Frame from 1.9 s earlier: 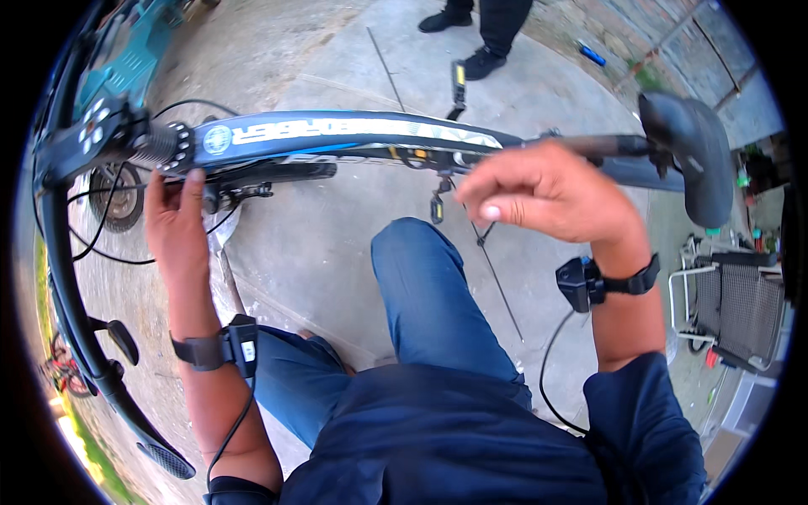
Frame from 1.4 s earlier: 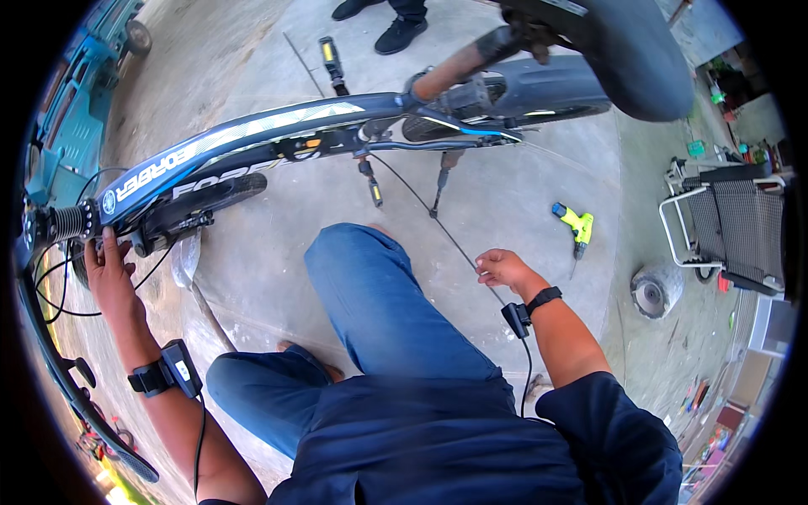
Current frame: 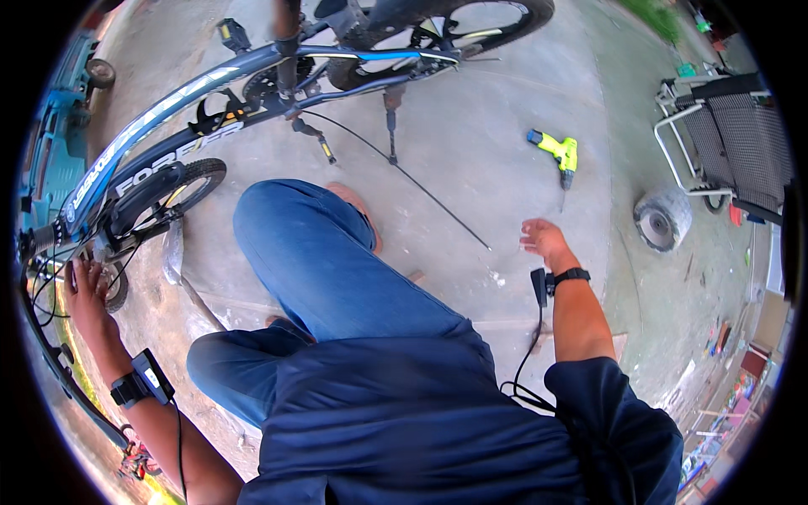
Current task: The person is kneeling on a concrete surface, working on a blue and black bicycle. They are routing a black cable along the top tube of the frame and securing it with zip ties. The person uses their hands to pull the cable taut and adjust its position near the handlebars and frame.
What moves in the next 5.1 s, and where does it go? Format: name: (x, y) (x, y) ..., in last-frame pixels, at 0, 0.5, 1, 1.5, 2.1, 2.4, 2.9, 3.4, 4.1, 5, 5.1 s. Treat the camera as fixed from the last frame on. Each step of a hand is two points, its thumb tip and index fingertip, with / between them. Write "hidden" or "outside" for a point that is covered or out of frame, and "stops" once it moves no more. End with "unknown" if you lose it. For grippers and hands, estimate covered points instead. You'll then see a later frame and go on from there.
long black cable with metal tip: (408, 175) (408, 175) (404, 172) (402, 173) (391, 175) (395, 177) (397, 174) (418, 169) (455, 130) (471, 129) (471, 129)
left hand: (75, 261)/(74, 259) (87, 304)/(84, 304) (98, 304)/(94, 306) (110, 316)/(110, 318) (118, 317)/(120, 318) (122, 320)/(128, 321) (134, 314)/(140, 312) (156, 295)/(164, 287) (278, 194)/(280, 181) (443, 151)/(440, 147) (445, 152)/(442, 148)
right hand: (524, 227)/(521, 223) (459, 258)/(467, 247) (461, 262)/(473, 258) (466, 263)/(477, 263) (449, 277)/(459, 270) (452, 282)/(466, 277) (476, 258)/(475, 252) (511, 239)/(507, 242) (675, 205)/(665, 188) (624, 150)/(623, 84) (591, 159)/(586, 103)

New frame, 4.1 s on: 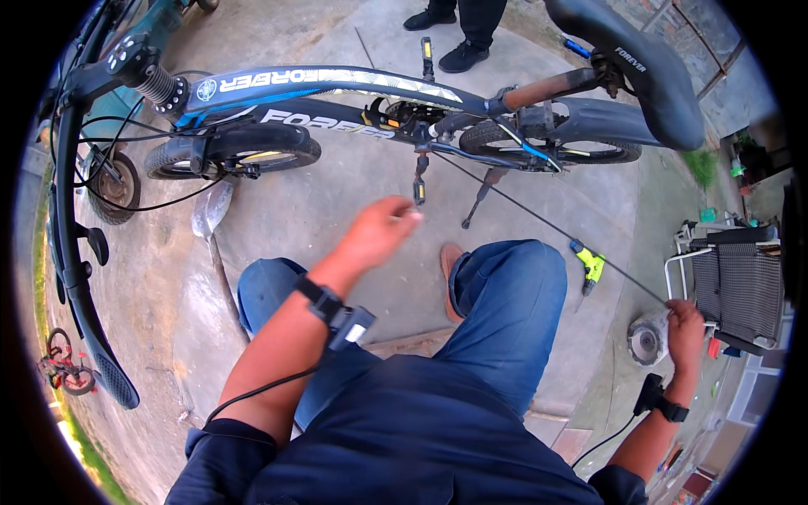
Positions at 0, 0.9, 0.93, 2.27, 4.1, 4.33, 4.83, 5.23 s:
long black cable with metal tip: (555, 227) (580, 235) (580, 235) (542, 213) (526, 209) (534, 210) (538, 206) (508, 196)
curved black handlebar cable: hidden hidden hidden hidden (185, 47) (175, 66) (170, 71) (169, 68)
left hand: (418, 217)/(411, 206) (572, 246)/(568, 242) (573, 247)/(569, 243) (170, 180)/(168, 174) (175, 52)/(184, 47) (181, 57)/(186, 62) (185, 65)/(186, 69) (190, 67)/(190, 70)
right hand: (675, 316)/(671, 305) (666, 276)/(675, 240) (646, 277)/(653, 244) (581, 232)/(571, 227) (558, 222)/(552, 217) (538, 207)/(533, 206) (510, 187)/(505, 185) (526, 199)/(517, 198)

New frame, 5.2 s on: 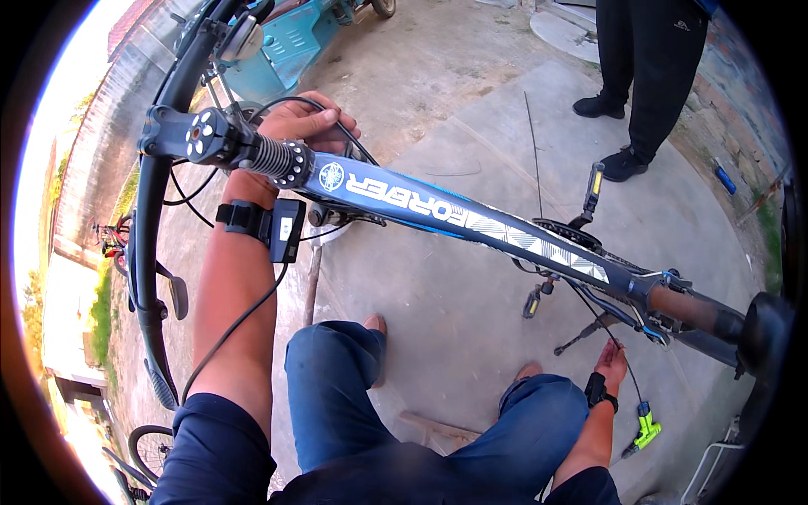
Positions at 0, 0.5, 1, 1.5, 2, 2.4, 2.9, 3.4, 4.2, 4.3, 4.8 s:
long black cable with metal tip: (611, 337) (620, 349) (633, 374) (640, 377) (639, 377) (642, 383) (630, 368) (599, 334) stops
curved black handlebar cable: (309, 101) (292, 104) (294, 112) (294, 115) (302, 111) (314, 103) (322, 104) (320, 105) (322, 101) (327, 104) (324, 108)
left hand: (334, 109)/(335, 112) (332, 128)/(329, 125) (335, 143)/(335, 133) (331, 150)/(331, 137) (335, 147)/(334, 136) (343, 133)/(343, 126) (354, 122)/(352, 124) (360, 117)/(361, 126) (364, 118)/(369, 127) (366, 117)/(371, 126) (354, 115)/(358, 124)
right hand: (625, 347)/(618, 341) (627, 348)/(620, 343) (600, 330)/(599, 324) (596, 313)/(590, 308) (597, 308)/(593, 304) (594, 315)/(591, 311) (588, 338)/(587, 334) (547, 254)/(532, 242) (398, 183)/(401, 180) (403, 186)/(398, 181) (403, 191)/(381, 178)

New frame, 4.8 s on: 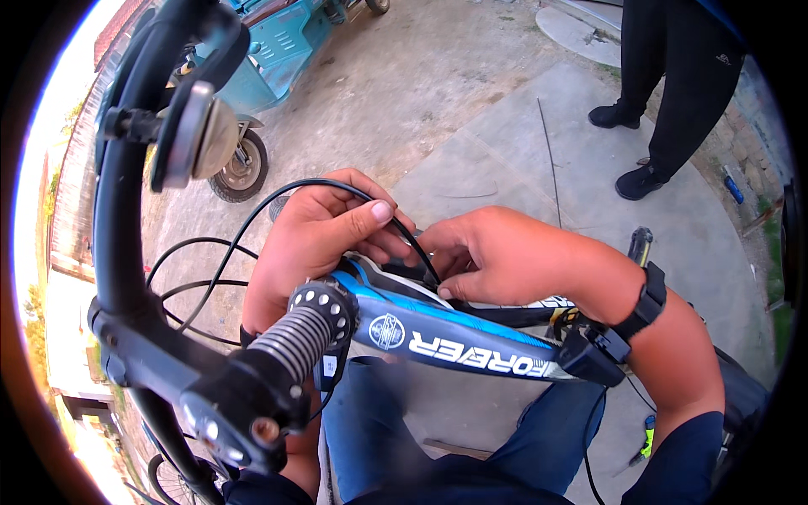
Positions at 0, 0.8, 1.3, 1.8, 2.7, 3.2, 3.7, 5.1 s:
right hand: (450, 292)/(418, 267) (458, 295)/(450, 290) (451, 298)/(456, 298) (454, 294)/(438, 287) (450, 295)/(440, 289) (449, 293)/(442, 290) (447, 300)/(446, 292) (436, 291)/(425, 310)

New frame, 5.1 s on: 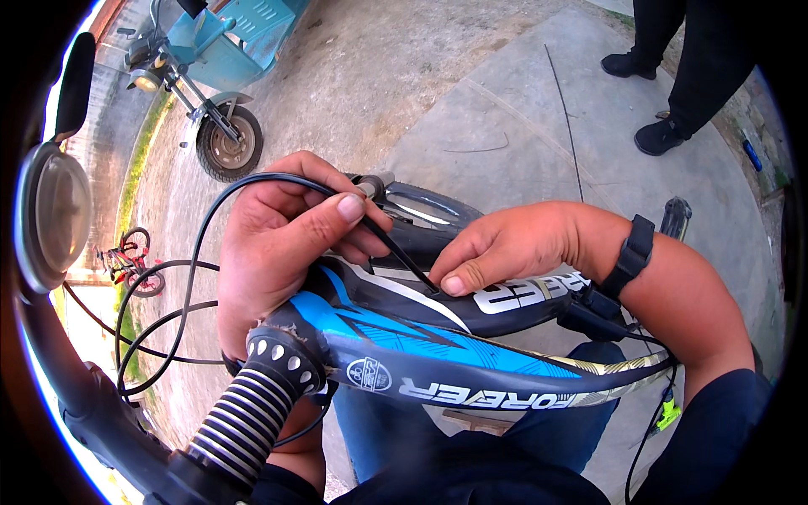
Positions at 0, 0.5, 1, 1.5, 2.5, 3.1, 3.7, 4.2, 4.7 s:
long black cable with metal tip: hidden hidden hidden hidden (651, 379) (651, 379) (666, 410) (670, 416) (674, 423)
curved black handlebar cable: (303, 181) (287, 194) (285, 194) (287, 192) (310, 174) (319, 168) (327, 197) (322, 181) (357, 223)
left hand: (356, 195)/(357, 195) (349, 213)/(347, 210) (352, 221)/(349, 213) (356, 222)/(353, 212) (273, 152)/(305, 164) (230, 194)/(254, 166) (262, 179)/(298, 159) (333, 200)/(341, 172) (343, 229)/(340, 222)
right hand: (440, 285)/(430, 300) (443, 287)/(429, 296) (442, 287)/(427, 294) (433, 288)/(422, 306) (650, 434)/(642, 411) (599, 324)/(617, 296) (591, 300)/(601, 278) (593, 281)/(590, 283) (599, 276)/(596, 274)

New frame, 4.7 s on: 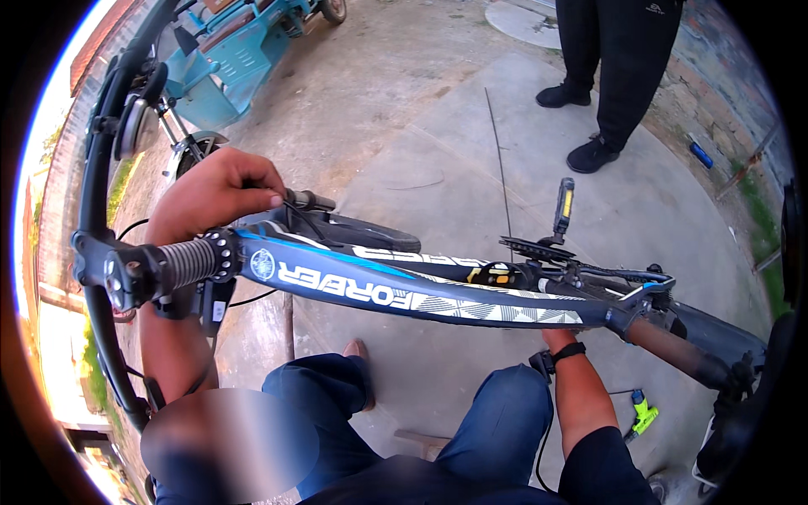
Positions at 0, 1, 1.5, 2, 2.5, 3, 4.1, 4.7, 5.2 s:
long black cable with metal tip: (619, 393) (614, 394) (615, 387) (612, 381) (615, 383) (616, 392) (511, 383) stops
curved black handlebar cable: (284, 202) (294, 202) (281, 191) (284, 208) (274, 198) (278, 195) (209, 204) stops
left hand: (274, 204)/(274, 202) (287, 201)/(290, 197) (276, 190)/(275, 191) (276, 211)/(274, 209) (268, 199)/(261, 199) (276, 195)/(269, 197) (279, 279)/(288, 266) (301, 239)/(303, 243) (290, 243)/(295, 243)
right hand: (538, 289)/(536, 288) (541, 293)/(539, 291) (543, 295)/(540, 292) (543, 300)/(540, 297) (537, 302)/(535, 298) (539, 301)/(536, 296) (577, 349)/(573, 339) (482, 298)/(490, 251) (485, 294)/(485, 245)

